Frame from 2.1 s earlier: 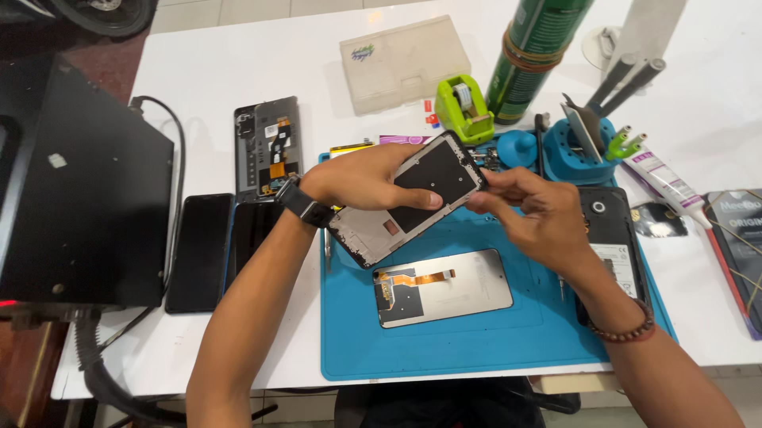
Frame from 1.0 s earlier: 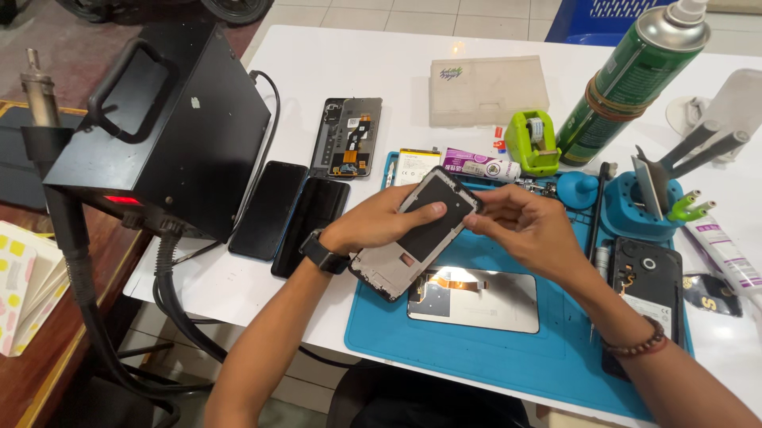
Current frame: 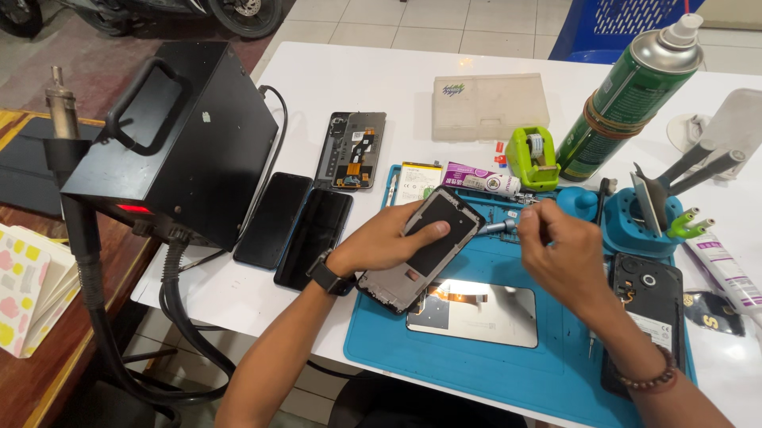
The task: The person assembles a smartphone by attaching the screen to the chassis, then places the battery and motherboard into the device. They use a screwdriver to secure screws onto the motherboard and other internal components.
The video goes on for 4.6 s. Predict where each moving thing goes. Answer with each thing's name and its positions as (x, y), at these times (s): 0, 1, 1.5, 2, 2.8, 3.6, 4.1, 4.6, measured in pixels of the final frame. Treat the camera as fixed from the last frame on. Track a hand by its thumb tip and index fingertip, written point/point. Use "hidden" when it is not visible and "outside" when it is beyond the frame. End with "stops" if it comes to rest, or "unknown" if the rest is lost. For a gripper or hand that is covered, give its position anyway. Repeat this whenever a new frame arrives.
phone chassis frame: (421, 251) (432, 244) (438, 245) (436, 245) (452, 242) stops
left hand: (446, 227)/(448, 218) (448, 219)/(450, 213) (456, 215)/(461, 212) (453, 215)/(457, 210) (460, 223)/(462, 202) (461, 228)/(464, 202) (461, 224)/(464, 204) (458, 220)/(463, 200)
right hand: (521, 209)/(526, 221) (530, 208)/(533, 220) (499, 229)/(494, 221) (537, 210)/(532, 222) (495, 227)/(483, 219) (490, 236)/(481, 230) (491, 231)/(481, 226) (477, 253)/(476, 222)

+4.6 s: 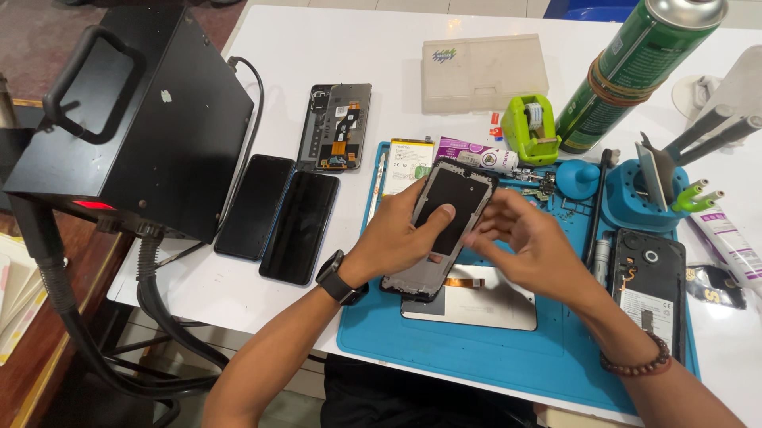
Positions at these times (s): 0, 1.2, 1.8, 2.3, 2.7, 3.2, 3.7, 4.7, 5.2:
phone chassis frame: (441, 231) (442, 225) (446, 224) (446, 224) (449, 218) (464, 213) (463, 219) (465, 220) (471, 216)
left hand: (450, 210)/(455, 186) (451, 203)/(452, 185) (452, 205)/(454, 186) (456, 200)/(455, 179) (459, 201)/(455, 174) (436, 186)/(438, 180) (433, 181)/(439, 153) (434, 179)/(441, 161) (430, 158)/(442, 160)
right hand: (472, 243)/(470, 210) (462, 251)/(464, 197) (472, 249)/(468, 202) (474, 237)/(466, 205) (478, 229)/(469, 203) (477, 237)/(485, 190) (477, 240)/(478, 189) (482, 240)/(483, 190) (486, 239)/(492, 187)

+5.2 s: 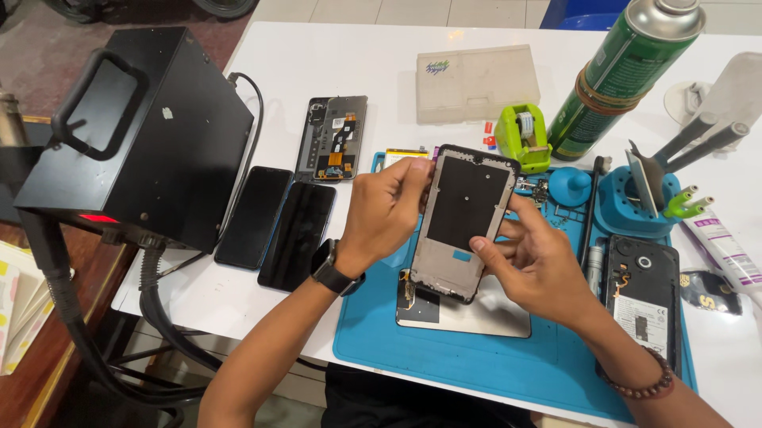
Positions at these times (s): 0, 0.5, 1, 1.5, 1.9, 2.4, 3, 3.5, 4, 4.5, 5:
phone chassis frame: (464, 224) (485, 249) (481, 257) (485, 261) (479, 261) (483, 260) (487, 262) (486, 261) (491, 259) (477, 244) (474, 237)
left hand: (423, 167)/(436, 169) (478, 233)/(485, 213) (480, 244)/(485, 213) (484, 249)/(494, 217) (481, 249)/(492, 216) (482, 248)/(492, 214) (485, 247)/(499, 215) (481, 235)/(465, 232) (480, 229)/(463, 235) (477, 236)/(471, 212) (466, 221)/(467, 198)
right hand: (479, 246)/(485, 195) (486, 226)/(538, 154) (513, 206)/(504, 197) (504, 229)/(510, 210) (520, 210)/(505, 207) (507, 221)/(505, 209) (503, 223)/(508, 208) (510, 206)/(509, 206) (522, 199)/(506, 200) (521, 198)/(520, 182) (554, 164)/(562, 169)

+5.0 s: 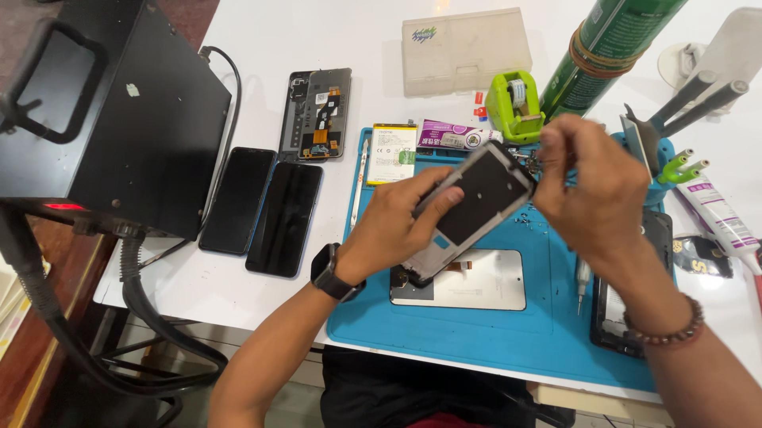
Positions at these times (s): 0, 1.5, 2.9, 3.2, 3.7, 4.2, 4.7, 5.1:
phone chassis frame: (466, 215) (543, 165) (573, 186) (553, 186) (571, 180) (529, 187) stops
phone screen with orange flex cable: (458, 279) (458, 279) (464, 142) (501, 148) (513, 175) (523, 177) (524, 176) (531, 174)
left hand: (457, 198)/(458, 175) (446, 173)/(430, 178) (442, 183)/(447, 121) (484, 228)/(484, 154) (497, 248)/(502, 174) (511, 252)/(513, 183) (514, 255)/(518, 189) (515, 262)/(523, 193)
right hand: (548, 134)/(556, 140) (552, 167)/(577, 128) (636, 159)/(615, 108) (594, 184)/(640, 101) (617, 188)/(656, 104) (565, 203)/(615, 115) (554, 209)/(585, 123) (557, 219)/(576, 128)

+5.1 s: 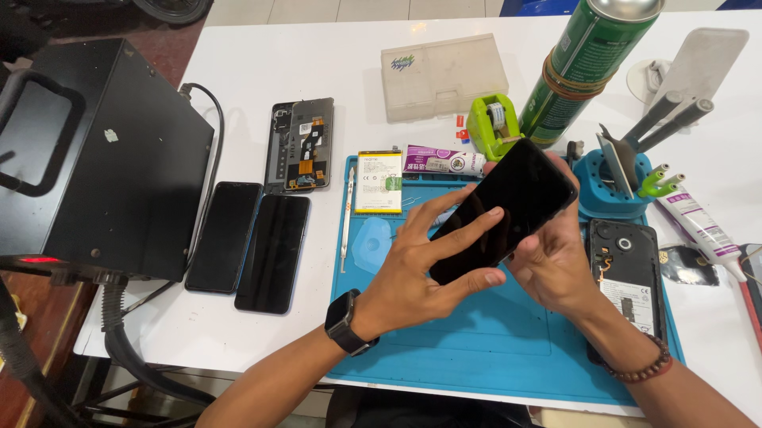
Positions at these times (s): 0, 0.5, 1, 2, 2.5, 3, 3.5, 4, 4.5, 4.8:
phone chassis frame: (504, 215) (488, 203) (505, 195) (509, 192) (502, 193) (519, 204) (488, 186) (469, 299) (466, 308) (464, 306)
phone screen with orange flex cable: (502, 212) (487, 201) (505, 197) (510, 194) (503, 199) (523, 208) (488, 189) hidden hidden hidden
left hand: (499, 289)/(500, 220) (475, 252)/(497, 212) (411, 200)/(423, 166) (427, 207)/(430, 177) (427, 199)/(427, 185) (462, 232)/(454, 210) (429, 210)/(426, 189) (400, 316)/(404, 315) (406, 346)/(403, 322) (421, 337)/(419, 271)
right hand: (535, 246)/(547, 153) (527, 219)/(538, 169) (575, 172)/(557, 168) (553, 184)/(562, 172) (553, 185)/(558, 180) (512, 211)/(573, 176) (563, 173)/(540, 166) (514, 340)/(513, 265) (502, 350)/(507, 274) (501, 348)/(501, 259)

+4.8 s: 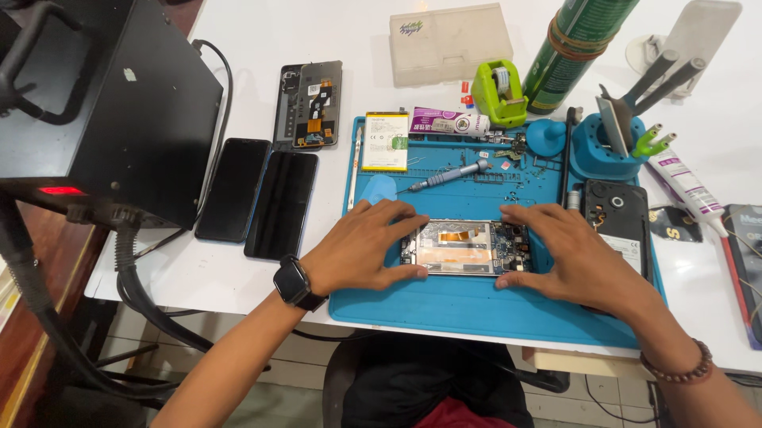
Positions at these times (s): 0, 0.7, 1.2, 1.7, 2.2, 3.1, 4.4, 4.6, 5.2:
white and yellow phone battery: (385, 143) (385, 143) (385, 143) (385, 143) (385, 143) (385, 143) (389, 142) (389, 144) (454, 221)
left hand: (424, 278)/(423, 219) (472, 232)/(471, 224) (478, 234)/(472, 224) (477, 234)/(469, 227) (473, 233)/(466, 227) (473, 235)/(466, 230) (389, 163)/(369, 156) (388, 159)/(364, 144) (441, 259)/(443, 199)
right hand: (499, 290)/(502, 210) (516, 232)/(492, 214) (514, 236)/(496, 222) (520, 242)/(497, 226) (527, 255)/(495, 225) (530, 255)/(486, 227) (400, 141)/(409, 127) (401, 144)/(423, 125) (502, 219)/(496, 182)

